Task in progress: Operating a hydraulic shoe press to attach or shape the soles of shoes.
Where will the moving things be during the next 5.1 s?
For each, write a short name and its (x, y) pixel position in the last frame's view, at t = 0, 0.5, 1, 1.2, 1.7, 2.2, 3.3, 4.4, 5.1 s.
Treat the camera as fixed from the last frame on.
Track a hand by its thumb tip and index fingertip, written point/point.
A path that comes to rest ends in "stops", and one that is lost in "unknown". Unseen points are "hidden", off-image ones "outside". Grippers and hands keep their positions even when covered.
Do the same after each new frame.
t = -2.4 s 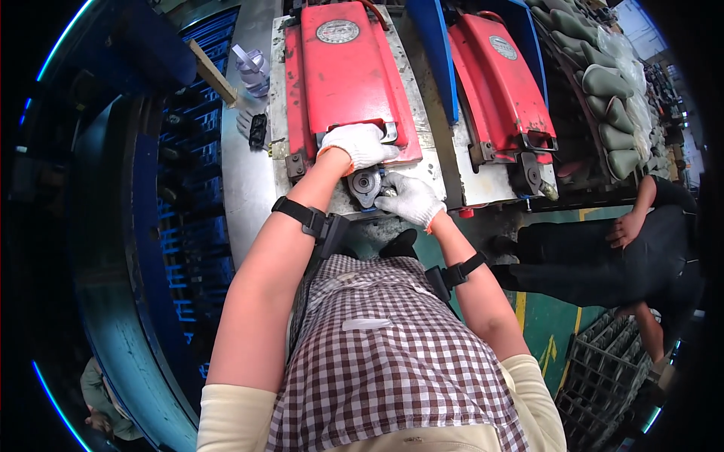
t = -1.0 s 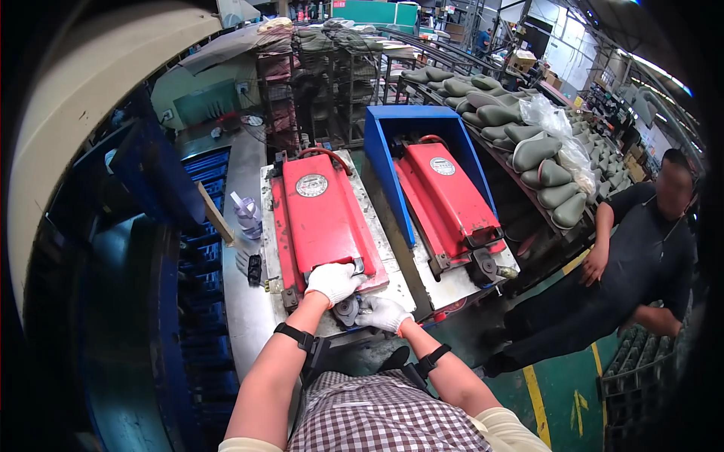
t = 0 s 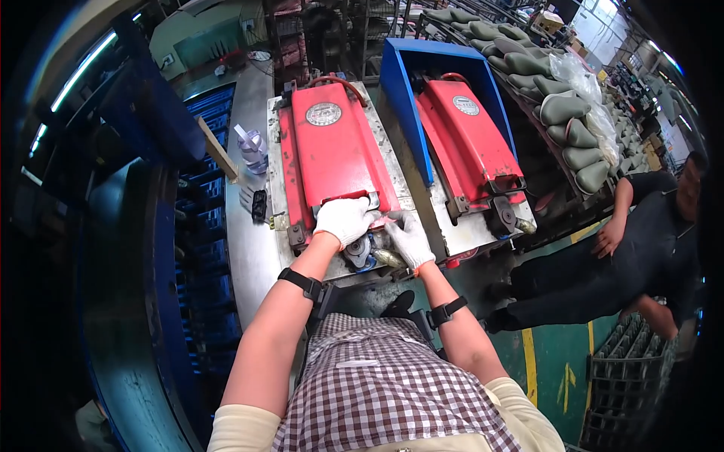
red press lid: (336, 153) (336, 153) (336, 153) (336, 153) (336, 153) (336, 153) (332, 149) (330, 112) (330, 112)
silver cam latch with brass lever: (362, 252) (363, 254) (362, 254) (362, 255) (362, 256) (364, 254) (363, 253) (350, 265) (350, 265)
black leather shoe: hidden hidden hidden hidden hidden hidden hidden (340, 190) (350, 263)
left hand: (378, 214)/(362, 213) (379, 218)/(364, 217) (379, 218)/(364, 217) (379, 218)/(364, 216) (379, 218)/(363, 217) (381, 219)/(367, 216) (383, 206)/(368, 203) (274, 238)/(265, 222) (322, 235)/(313, 218)
right hand: (386, 223)/(389, 218) (370, 261)/(375, 249) (371, 263)/(372, 263) (371, 261)/(373, 261) (369, 259)/(372, 260) (371, 262)/(374, 258) (342, 293)/(349, 304) (368, 180)/(355, 179) (407, 275)/(382, 271)

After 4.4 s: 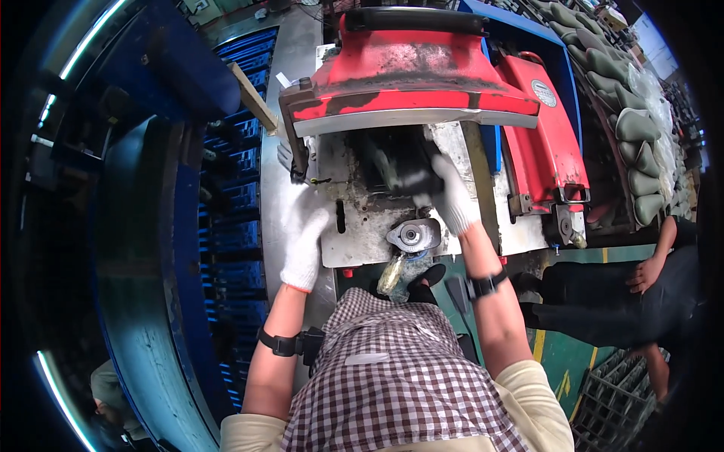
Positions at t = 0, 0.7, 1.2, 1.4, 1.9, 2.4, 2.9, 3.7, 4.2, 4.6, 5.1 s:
red press lid: (543, 130) (543, 130) (543, 130) (543, 130) (543, 130) (543, 130) (543, 130) (540, 131) (598, 93) (566, 58) (566, 58)
black leather shoe: (402, 162) (402, 250) (393, 230) (332, 220) (244, 260) hidden hidden hidden hidden hidden hidden
black leather shoe: hidden hidden hidden hidden hidden hidden hidden hidden (534, 140) (541, 202) (403, 252)
left hand: (320, 211)/(310, 188) (380, 220)/(369, 194) (312, 209)/(343, 202) (316, 247)/(337, 233) (227, 248)/(231, 249) (230, 230)/(223, 244) (407, 249)/(411, 205) (571, 194)/(589, 184) (632, 93)/(635, 72) (516, 216)/(524, 172) (336, 242)/(316, 218)
right hand: (436, 157)/(420, 152) (459, 271)/(432, 258) (444, 244)/(408, 251) (377, 234)/(356, 241) (392, 228)/(391, 216) (398, 232)/(393, 216) (488, 222)/(492, 212) (557, 247)/(559, 236) (531, 158)/(542, 141) (574, 219)/(555, 206) (464, 227)/(437, 243)

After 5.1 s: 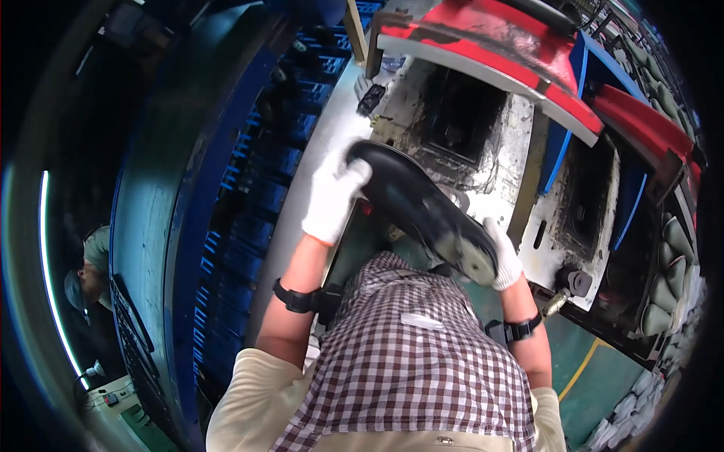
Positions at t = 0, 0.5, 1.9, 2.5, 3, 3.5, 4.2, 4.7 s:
red press lid: (498, 45) (498, 45) (498, 45) (498, 45) (498, 45) (497, 66) (484, 91) (470, 103)
silver cam latch with brass lever: (455, 200) (455, 200) (455, 200) (455, 200) (455, 200) (455, 200) (455, 200) (437, 206)
black leather shoe: (422, 209) (306, 183) hidden hidden hidden hidden hidden hidden
black leather shoe: hidden hidden (227, 208) (338, 185) (473, 134) (441, 120) hidden hidden
left hand: (366, 165)/(359, 141) (292, 190)/(312, 182) (214, 207)/(221, 208) (317, 223)/(345, 191) (414, 89)/(385, 29) (543, 29)/(527, 16) (509, 142)/(486, 135) (468, 185)/(460, 172)
right hand: (487, 219)/(457, 221) (346, 199)/(354, 181) (419, 196)/(415, 184) (388, 229)/(391, 178) (481, 140)/(500, 120) (441, 115)/(466, 100) (478, 230)/(471, 229) (416, 220)/(395, 213)

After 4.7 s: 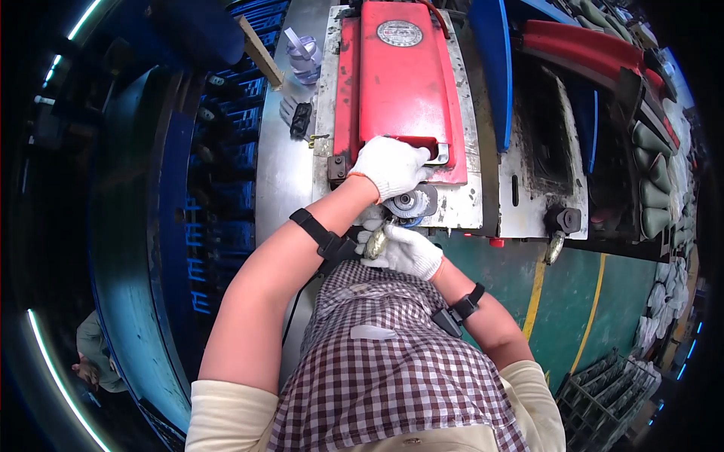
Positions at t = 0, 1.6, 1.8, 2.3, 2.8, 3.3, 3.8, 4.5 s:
red press lid: (600, 62) (600, 62) (600, 62) (600, 62) (600, 62) (600, 62) (595, 64) (565, 115)
black leather shoe: hidden (218, 332) (204, 329) (280, 241) (510, 151) (531, 112) (530, 113) hidden
left hand: (428, 172)/(416, 161) (220, 313)/(227, 311) (211, 321)/(219, 317) (271, 289)/(275, 266) (464, 192)/(437, 138) (621, 25)/outside unknown
right hand: (389, 226)/(366, 226) (471, 194)/(476, 188) (462, 199)/(466, 196) (433, 208)/(435, 201) (513, 195)/(521, 157) (527, 147)/(531, 119) (523, 148)/(530, 119) (556, 233)/(566, 229)

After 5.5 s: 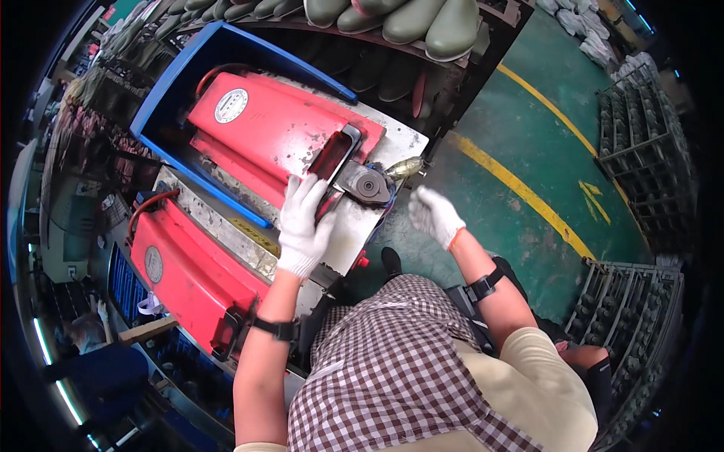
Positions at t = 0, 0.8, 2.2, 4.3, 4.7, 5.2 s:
red press lid: (277, 136) (279, 113) stops
left hand: (324, 215)/(319, 184) (268, 269)/(262, 272) (269, 263)/(265, 269) stops
right hand: (419, 187)/(415, 194) (296, 295)/(301, 285) (301, 290)/(301, 279) (299, 284)/(304, 276) stops

